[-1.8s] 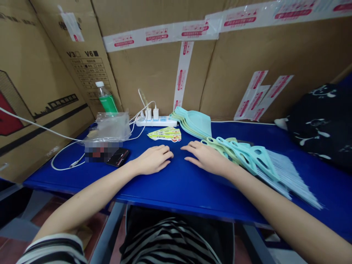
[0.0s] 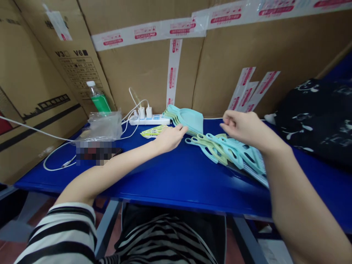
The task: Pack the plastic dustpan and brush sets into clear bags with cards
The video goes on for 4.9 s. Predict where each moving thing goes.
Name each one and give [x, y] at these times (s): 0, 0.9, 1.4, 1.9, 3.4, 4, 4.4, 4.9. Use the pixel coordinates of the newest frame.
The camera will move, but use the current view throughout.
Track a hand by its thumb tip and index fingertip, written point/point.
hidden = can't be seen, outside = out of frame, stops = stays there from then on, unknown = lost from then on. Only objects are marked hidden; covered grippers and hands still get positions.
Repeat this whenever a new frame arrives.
light blue plastic dustpan: [190, 118] [191, 107] [179, 157] [179, 171] [179, 173] [178, 168] stops
light blue hand brush: [245, 153] [248, 153] [228, 139] [186, 147] [177, 163] [176, 167] stops
left hand: [179, 136]/[182, 133] [190, 126]/[190, 128] [173, 179]/[175, 180] [179, 188]/[182, 189] [171, 174]/[170, 174] [157, 159]/[148, 162] stops
right hand: [222, 128]/[227, 128] [218, 143]/[222, 143] [200, 138]/[196, 137] [156, 158]/[153, 154] [149, 140]/[136, 143] [168, 133]/[163, 135] [171, 138]/[168, 139] [172, 135]/[168, 137]

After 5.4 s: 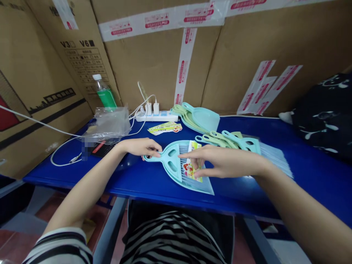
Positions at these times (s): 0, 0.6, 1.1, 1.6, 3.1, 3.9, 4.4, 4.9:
light blue plastic dustpan: [185, 164] [185, 164] [185, 164] [184, 164] [184, 164] [184, 164] [189, 165] [191, 151]
light blue hand brush: [181, 163] [181, 163] [181, 163] [181, 163] [181, 163] [181, 163] [185, 163] [187, 148]
yellow printed label card: [194, 161] [195, 164] [195, 164] [194, 165] [195, 166] [195, 166] [201, 168] [202, 154]
clear plastic bag: hidden hidden hidden hidden [109, 124] [150, 137] [150, 138] [145, 141]
left hand: [163, 158]/[155, 160] [163, 158]/[155, 160] [163, 158]/[155, 161] [164, 158]/[156, 161] [122, 122]/[118, 117] [156, 138]/[156, 146] [152, 145]/[155, 142] [148, 141]/[153, 138]
right hand: [193, 167]/[178, 160] [192, 179]/[182, 154] [194, 181]/[182, 152] [194, 178]/[183, 150] [209, 140]/[196, 140] [188, 141]/[183, 143] [195, 138]/[193, 145] [204, 132]/[201, 138]

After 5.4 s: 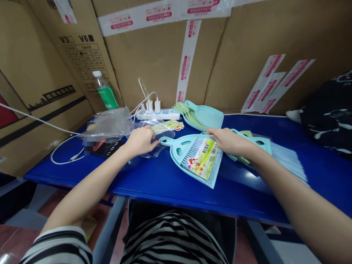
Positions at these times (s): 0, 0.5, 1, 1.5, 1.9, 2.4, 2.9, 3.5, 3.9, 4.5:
light blue plastic dustpan: [194, 156] [188, 159] [189, 157] [187, 156] [187, 156] [185, 156] [184, 156] [178, 153] [177, 151] [177, 150]
light blue hand brush: [190, 154] [184, 156] [185, 155] [184, 153] [183, 153] [181, 154] [180, 154] [175, 151] [173, 149] [174, 148]
yellow printed label card: [205, 158] [198, 162] [199, 159] [195, 158] [194, 158] [194, 161] [192, 161] [187, 156] [183, 150] [183, 150]
clear plastic bag: [151, 142] [156, 139] [158, 142] [166, 149] [161, 151] [164, 155] [166, 156] [165, 153] [166, 151] [168, 151]
left hand: [154, 142]/[151, 142] [158, 151]/[157, 143] [157, 146]/[162, 143] [172, 149]/[173, 144] [143, 133]/[149, 133] [151, 138]/[154, 137] [150, 138]/[154, 134] [144, 138]/[152, 134] [142, 139]/[150, 138] [142, 137]/[149, 139]
right hand: [210, 137]/[205, 142] [204, 137]/[200, 144] [204, 136]/[199, 143] [202, 137]/[198, 142] [201, 137]/[198, 142] [199, 137]/[197, 142] [197, 137]/[194, 140] [193, 139]/[186, 134] [192, 137]/[189, 129] [193, 138]/[187, 135]

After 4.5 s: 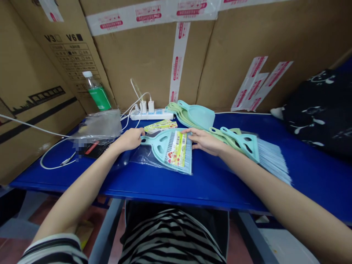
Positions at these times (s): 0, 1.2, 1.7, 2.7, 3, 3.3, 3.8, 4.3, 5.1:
light blue plastic dustpan: [172, 149] [164, 150] [175, 154] [175, 152] stops
light blue hand brush: [168, 147] [160, 149] [171, 153] [172, 148] [171, 149] [173, 146] stops
yellow printed label card: [177, 150] [170, 150] [184, 156] [183, 151] [183, 151] [185, 152] [178, 157] stops
clear plastic bag: [162, 150] [168, 155] [181, 158] [187, 158] [187, 158] [179, 157] [176, 156] stops
left hand: [136, 138]/[144, 140] [129, 137]/[136, 139] [137, 144]/[141, 147] [185, 179]/[192, 174] [181, 177]/[191, 175] [169, 170]/[180, 180] [148, 159]/[158, 171] [166, 172]/[165, 167] [165, 169]/[164, 170]
right hand: [186, 138]/[180, 134] [191, 143]/[189, 140] [201, 139]/[196, 137] [191, 147]/[194, 143] [192, 147]/[193, 144] [191, 152]/[195, 150] [201, 168]/[198, 165] [200, 167]/[200, 173] [195, 172]/[195, 178]

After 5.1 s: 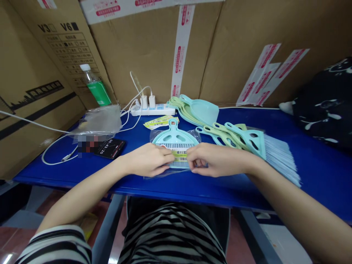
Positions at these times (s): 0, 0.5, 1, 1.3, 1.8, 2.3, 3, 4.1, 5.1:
left hand: [166, 166]/[164, 167] [170, 163]/[168, 164] [157, 164]/[163, 166] [154, 165]/[162, 168] [148, 169]/[156, 173] [156, 170]/[157, 172] [161, 161]/[157, 167] [150, 152]/[155, 151] [149, 151]/[155, 157]
right hand: [196, 169]/[196, 175] [196, 169]/[196, 176] [194, 170]/[196, 175] [194, 170]/[197, 174] [194, 170]/[198, 174] [193, 166]/[198, 171] [197, 160]/[197, 166] [203, 155]/[196, 153] [200, 150]/[194, 152]

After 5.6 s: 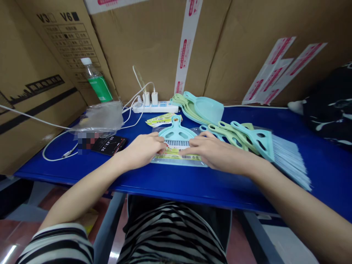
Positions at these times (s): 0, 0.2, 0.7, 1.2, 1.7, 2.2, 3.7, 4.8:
left hand: [155, 149]/[161, 156] [160, 152]/[176, 155] [154, 149]/[167, 154] [142, 145]/[152, 154] [155, 148]/[150, 152] [150, 148]/[154, 147] [148, 149]/[160, 154] [154, 145]/[150, 152]
right hand: [200, 151]/[178, 158] [200, 151]/[178, 159] [202, 151]/[184, 157] [214, 150]/[201, 160] [203, 152]/[210, 157] [205, 151]/[205, 155] [206, 152]/[192, 158] [202, 149]/[205, 155]

